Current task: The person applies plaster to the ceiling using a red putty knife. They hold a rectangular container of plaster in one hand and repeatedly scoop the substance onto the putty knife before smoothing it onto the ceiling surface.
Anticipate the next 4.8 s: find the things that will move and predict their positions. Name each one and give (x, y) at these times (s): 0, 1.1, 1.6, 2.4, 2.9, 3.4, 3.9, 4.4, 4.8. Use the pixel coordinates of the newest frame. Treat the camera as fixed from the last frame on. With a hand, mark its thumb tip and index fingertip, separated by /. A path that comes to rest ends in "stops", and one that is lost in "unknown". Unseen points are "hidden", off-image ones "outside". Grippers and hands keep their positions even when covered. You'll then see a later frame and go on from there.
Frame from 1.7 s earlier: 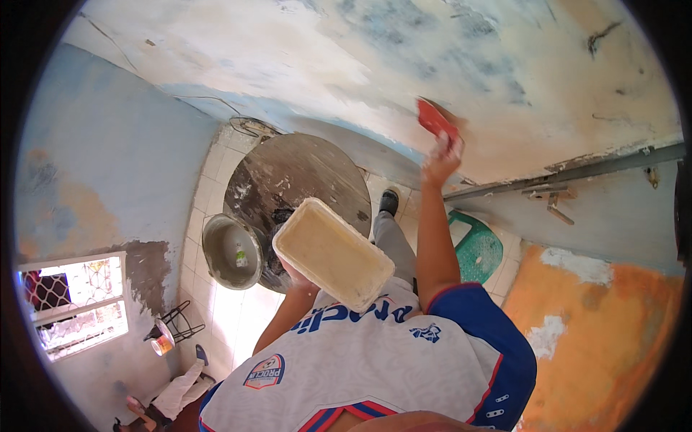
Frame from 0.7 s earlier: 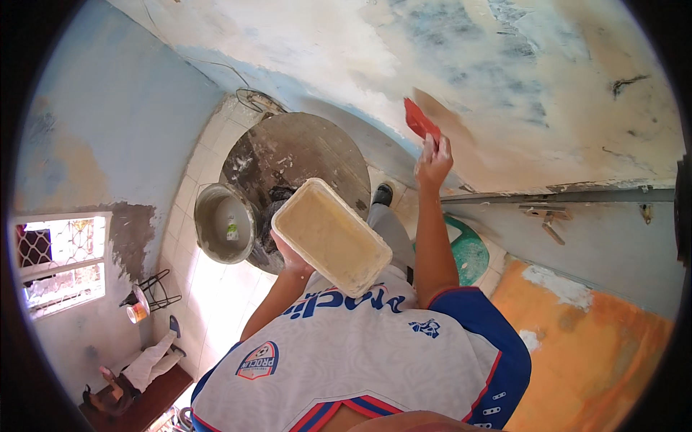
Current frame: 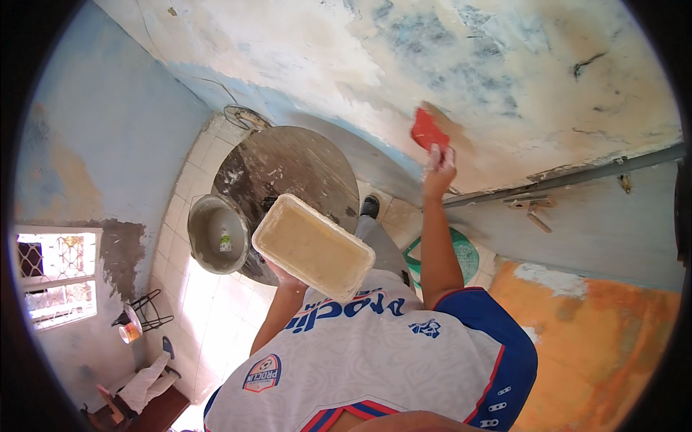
red putty knife: (428, 133) (449, 128) (417, 129) (417, 131) (400, 116) (396, 118) (396, 112) (405, 117) (388, 122)
white rectangular plaster container: hidden (311, 243) (344, 216) (349, 219) (344, 210) (336, 210) (338, 211) (339, 206) (340, 206)
right hand: (435, 143)/(435, 142) (455, 141)/(458, 140) (431, 139)/(431, 137) (429, 142)/(429, 140) (410, 126)/(414, 127) (400, 130)/(406, 129) (402, 129)/(406, 131) (411, 134)/(413, 135) (396, 136)/(399, 135)

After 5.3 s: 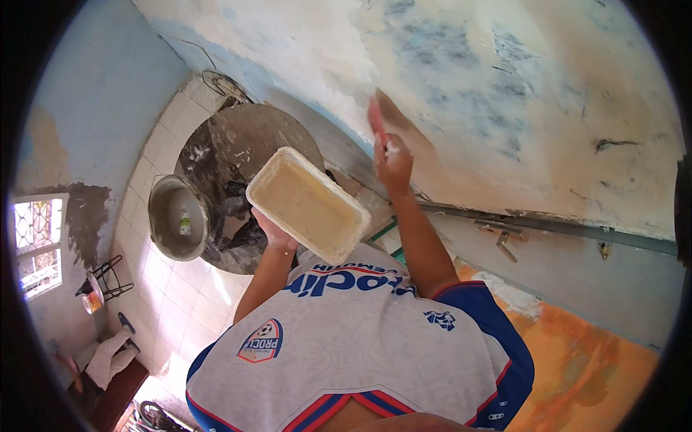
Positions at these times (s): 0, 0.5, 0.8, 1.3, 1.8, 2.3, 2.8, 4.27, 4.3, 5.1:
red putty knife: (376, 119) (386, 130) (417, 154) (417, 144) (403, 123) (361, 104) (408, 141) (406, 130) (409, 127) (405, 151)
white rectangular plaster container: (308, 205) (306, 208) (309, 211) (303, 213) (301, 214) (304, 218) (302, 218) (298, 211) (298, 210) (304, 206)
left hand: (255, 198)/(281, 175) (252, 201)/(279, 178) (256, 205)/(282, 182) (252, 207)/(276, 184) (253, 208)/(274, 186) (255, 210)/(275, 189) (256, 213)/(277, 191) (256, 209)/(278, 189) (258, 208)/(280, 188) (260, 201)/(285, 179)
right hand: (378, 139)/(382, 138) (393, 145)/(396, 144) (417, 168)/(418, 170) (414, 157)/(411, 158) (403, 137)/(403, 139) (362, 118)/(367, 119) (410, 156)/(414, 154) (418, 147)/(418, 143) (419, 142)/(419, 139) (416, 166)/(417, 163)

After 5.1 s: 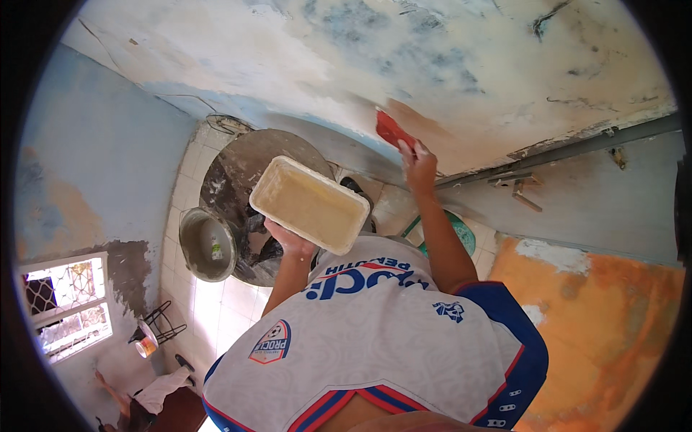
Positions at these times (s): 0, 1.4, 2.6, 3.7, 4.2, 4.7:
red putty knife: (393, 131) (394, 113) (394, 112) (376, 124) stops
white rectangular plaster container: (309, 204) (315, 204) (315, 209) (313, 203) (320, 194) (313, 201)
right hand: (406, 141)/(408, 138) (403, 126)/(411, 125) (406, 122)/(413, 117) (393, 132)/(392, 125) (385, 134)/(387, 128) (382, 136)/(389, 134)

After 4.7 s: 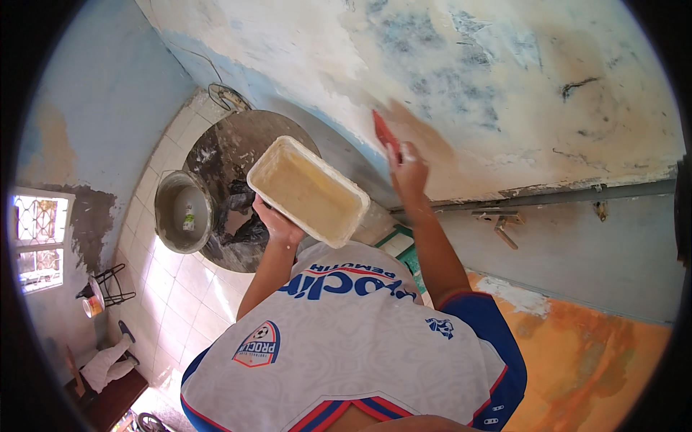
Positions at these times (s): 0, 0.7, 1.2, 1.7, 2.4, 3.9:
red putty knife: (385, 134) (371, 132) (377, 145) (390, 154) (388, 122) (383, 126)
white rectangular plaster container: (308, 191) (296, 194) (291, 200) (296, 202) (294, 199) (301, 207)
left hand: (260, 190)/(280, 168) (251, 192)/(272, 170) (247, 200)/(269, 180) (250, 201)/(273, 180) (249, 194)/(273, 173) (255, 201)/(284, 182)
right hand: (392, 146)/(398, 147) (376, 144)/(386, 145) (383, 154)/(393, 156) (392, 162)/(401, 165) (390, 135)/(398, 138) (388, 139)/(391, 140)

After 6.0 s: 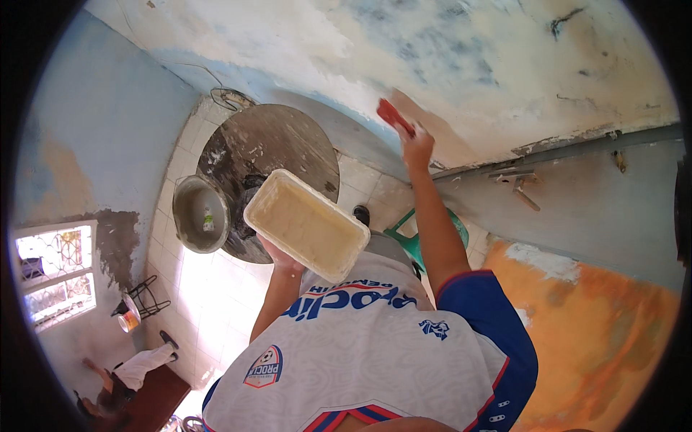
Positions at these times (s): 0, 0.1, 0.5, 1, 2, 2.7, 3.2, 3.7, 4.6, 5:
red putty knife: (393, 116) (394, 100) (419, 129) (432, 142) (470, 174) (460, 165) (465, 154) (443, 144) (455, 147) (447, 148)
white rectangular plaster container: hidden (304, 226) (301, 232) (290, 230) (302, 205) (349, 194) (345, 187) (339, 184) (335, 171) (326, 163)
right hand: (398, 125)/(409, 126) (401, 112)/(414, 114) (423, 136)/(433, 139) (437, 150)/(445, 156) (466, 176)/(470, 178) (463, 171)/(468, 174) (463, 163)/(466, 167) (443, 154)/(445, 160) (461, 153)/(465, 154) (455, 154)/(460, 154)

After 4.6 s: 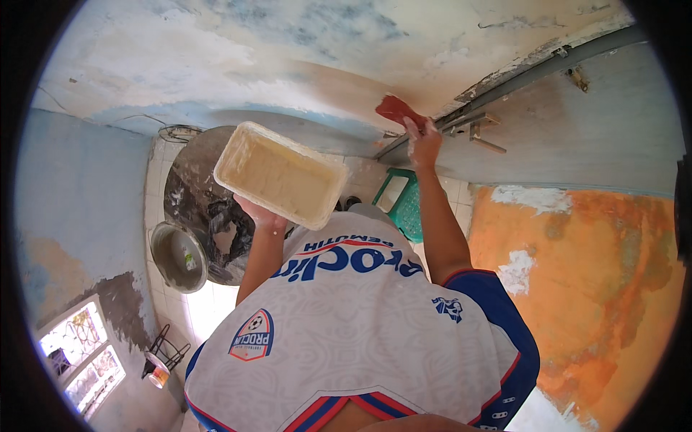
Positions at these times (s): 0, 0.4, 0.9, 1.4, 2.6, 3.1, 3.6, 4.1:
red putty knife: (398, 112) (391, 116) (389, 99) (404, 103) (382, 100) (391, 100) (407, 111) (423, 118)
white rectangular plaster container: (280, 175) (269, 170) (276, 166) (281, 164) (281, 162) (290, 163) (280, 163) (282, 160)
left hand: (236, 181)/(255, 154) (230, 176)/(247, 150) (234, 172)/(252, 147) (236, 169)/(255, 144) (242, 168)/(258, 145) (245, 168)/(263, 146) (239, 167)/(256, 144) (241, 164)/(258, 139)
right hand: (406, 117)/(412, 116) (400, 120)/(406, 118) (397, 103)/(408, 106) (409, 109)/(418, 110) (395, 108)/(405, 107) (401, 109)/(408, 110) (416, 116)/(418, 116) (426, 121)/(430, 121)

